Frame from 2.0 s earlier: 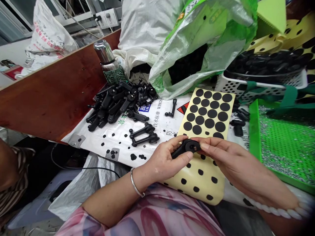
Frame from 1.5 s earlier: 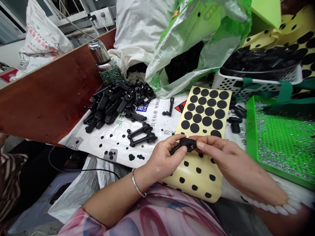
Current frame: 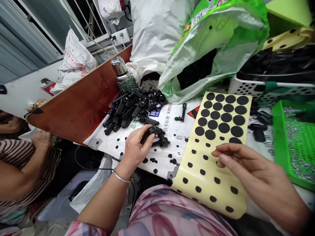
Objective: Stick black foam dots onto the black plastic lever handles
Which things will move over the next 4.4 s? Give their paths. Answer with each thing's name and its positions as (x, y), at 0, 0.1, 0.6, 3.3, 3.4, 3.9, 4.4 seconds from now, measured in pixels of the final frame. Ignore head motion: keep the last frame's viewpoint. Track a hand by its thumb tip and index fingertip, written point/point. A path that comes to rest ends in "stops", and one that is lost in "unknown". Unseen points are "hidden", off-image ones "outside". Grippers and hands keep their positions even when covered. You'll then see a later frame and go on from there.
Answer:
black plastic lever handle: hidden hidden hidden (169, 118) (186, 131) (199, 148) (200, 150)
black foam dot: (235, 142) (235, 142) (236, 142) hidden (228, 147) (219, 150) (214, 150)
left hand: (154, 136)/(153, 126) (154, 137)/(153, 127) (197, 148)/(196, 133) (179, 122)/(171, 115) (194, 138)/(189, 123) (213, 163)/(209, 135) (214, 163)/(210, 137)
right hand: (218, 154)/(217, 150) (227, 153)/(225, 149) (242, 141)/(237, 142) unknown

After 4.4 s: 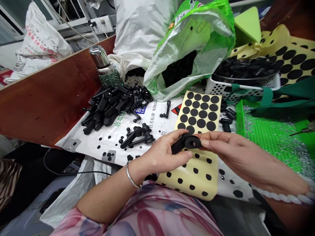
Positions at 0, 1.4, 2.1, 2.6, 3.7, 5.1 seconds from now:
black plastic lever handle: (181, 144) (183, 140) (137, 130) (138, 130) hidden hidden
black foam dot: (192, 143) (187, 139) (143, 128) hidden hidden hidden
black foam dot: (190, 130) (190, 130) (190, 130) (190, 130) (194, 129) (221, 138)
left hand: (192, 154)/(190, 131) (189, 141)/(189, 136) (150, 128)/(146, 122) (147, 144)/(140, 122) (195, 147)/(196, 121) (216, 138)/(218, 127)
right hand: (198, 138)/(192, 142) (191, 136)/(192, 139) (183, 152)/(182, 143) (190, 154)/(187, 150) (196, 129)/(195, 132) (225, 136)/(224, 145)

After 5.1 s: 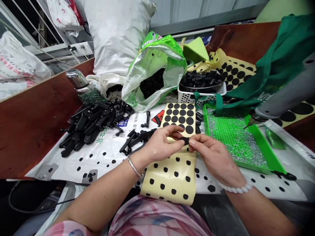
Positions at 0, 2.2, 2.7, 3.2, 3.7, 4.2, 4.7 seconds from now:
black plastic lever handle: hidden hidden hidden (111, 140) (135, 165) (146, 159) (144, 162)
black foam dot: (184, 140) hidden hidden (165, 148) (147, 148) (151, 161) (151, 160)
left hand: (182, 141)/(184, 131) (146, 148)/(149, 144) (117, 128)/(113, 120) (109, 141)/(113, 139) (141, 171)/(149, 151) (153, 169)/(154, 144) (153, 173)/(155, 145)

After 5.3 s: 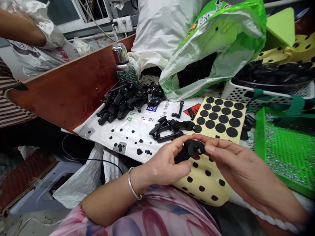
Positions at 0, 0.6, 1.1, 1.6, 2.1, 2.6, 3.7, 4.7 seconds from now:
black plastic lever handle: (184, 152) (187, 147) (180, 141) (154, 119) hidden hidden hidden hidden
black foam dot: (196, 149) (196, 148) (185, 142) (157, 118) hidden hidden hidden hidden
black plastic lever handle: (180, 109) (180, 109) (180, 109) (180, 109) (180, 109) (180, 109) (184, 104) (214, 109)
black foam dot: (197, 128) (197, 128) (197, 128) (197, 128) (197, 128) (196, 130) (223, 160) (227, 164)
left hand: (193, 166)/(199, 137) (192, 150)/(193, 136) (186, 135)/(185, 136) (161, 119)/(153, 111) (189, 128)/(186, 112) (191, 134)/(197, 120) (187, 105)/(184, 103) (212, 116)/(213, 108)
right hand: (204, 144)/(199, 145) (203, 144)/(204, 147) (210, 139)/(204, 148) (240, 134)/(237, 139) (201, 126)/(197, 128) (196, 125)/(199, 124) (234, 165)/(231, 171) (241, 172)/(235, 173)

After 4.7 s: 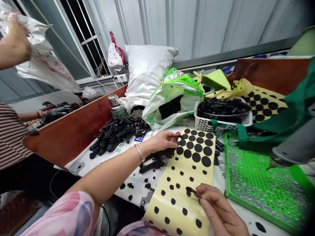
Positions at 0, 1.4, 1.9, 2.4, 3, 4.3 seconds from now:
black plastic lever handle: (178, 140) (179, 136) (185, 137) stops
black plastic lever handle: hidden hidden hidden (156, 145) (179, 164) (170, 178)
black foam dot: (192, 191) hidden hidden hidden (191, 167) (174, 172)
left hand: (179, 146)/(181, 138) (182, 128)/(181, 122) (143, 133)/(146, 129) (149, 137)/(155, 141) (167, 155)/(174, 150) (172, 162)/(182, 164)

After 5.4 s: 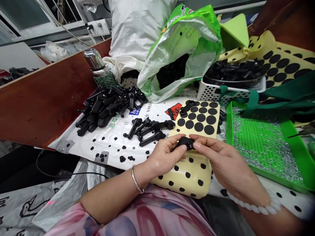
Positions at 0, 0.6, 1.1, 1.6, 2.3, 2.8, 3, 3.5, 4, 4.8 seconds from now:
black plastic lever handle: (181, 144) (179, 152) (182, 152) (188, 151) (184, 150) (186, 150) (187, 149) (134, 117) hidden hidden
black foam dot: (188, 143) (188, 144) (190, 146) (195, 148) (190, 148) (191, 148) (191, 149) (139, 116) hidden hidden
left hand: (191, 147)/(190, 136) (184, 143)/(188, 139) (188, 138)/(191, 140) (196, 145)/(193, 140) (190, 163)/(191, 142) (192, 149)/(190, 141) (194, 151)/(193, 144) (140, 116)/(138, 108) (160, 120)/(156, 110) (177, 136)/(182, 113)
right hand: (192, 141)/(192, 147) (193, 140)/(194, 146) (197, 142)/(197, 147) (202, 145)/(201, 149) (200, 147)/(197, 148) (199, 146)/(202, 144) (193, 145)/(198, 139) (199, 133)/(196, 136) (183, 119)/(184, 122) (178, 121)/(182, 120)

